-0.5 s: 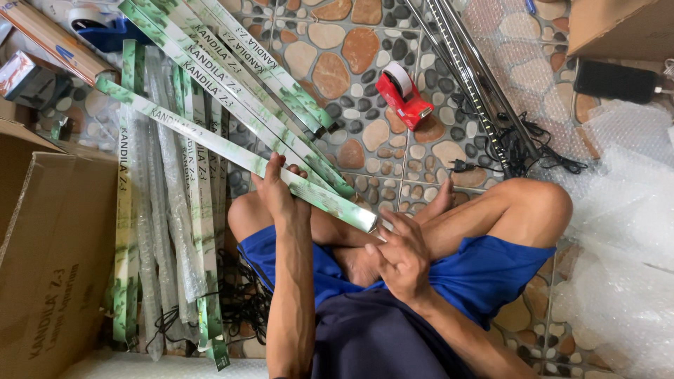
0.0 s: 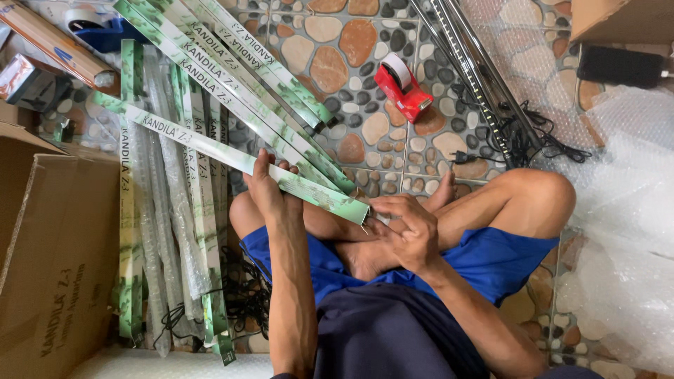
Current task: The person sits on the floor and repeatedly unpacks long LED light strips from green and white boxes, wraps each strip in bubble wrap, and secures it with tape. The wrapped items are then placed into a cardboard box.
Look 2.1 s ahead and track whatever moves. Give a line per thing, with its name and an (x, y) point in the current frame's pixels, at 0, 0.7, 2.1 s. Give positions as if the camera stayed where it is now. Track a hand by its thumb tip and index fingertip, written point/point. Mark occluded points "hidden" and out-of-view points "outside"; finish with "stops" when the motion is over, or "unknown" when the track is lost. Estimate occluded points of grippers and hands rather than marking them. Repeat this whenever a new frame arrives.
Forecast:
long green and white box: (232, 157) (219, 154) (194, 80)
left hand: (267, 159)/(250, 165) (268, 160)/(251, 166) (231, 95)/(202, 84)
right hand: (370, 227)/(374, 215) (376, 221)/(378, 223) (410, 243)/(411, 227)

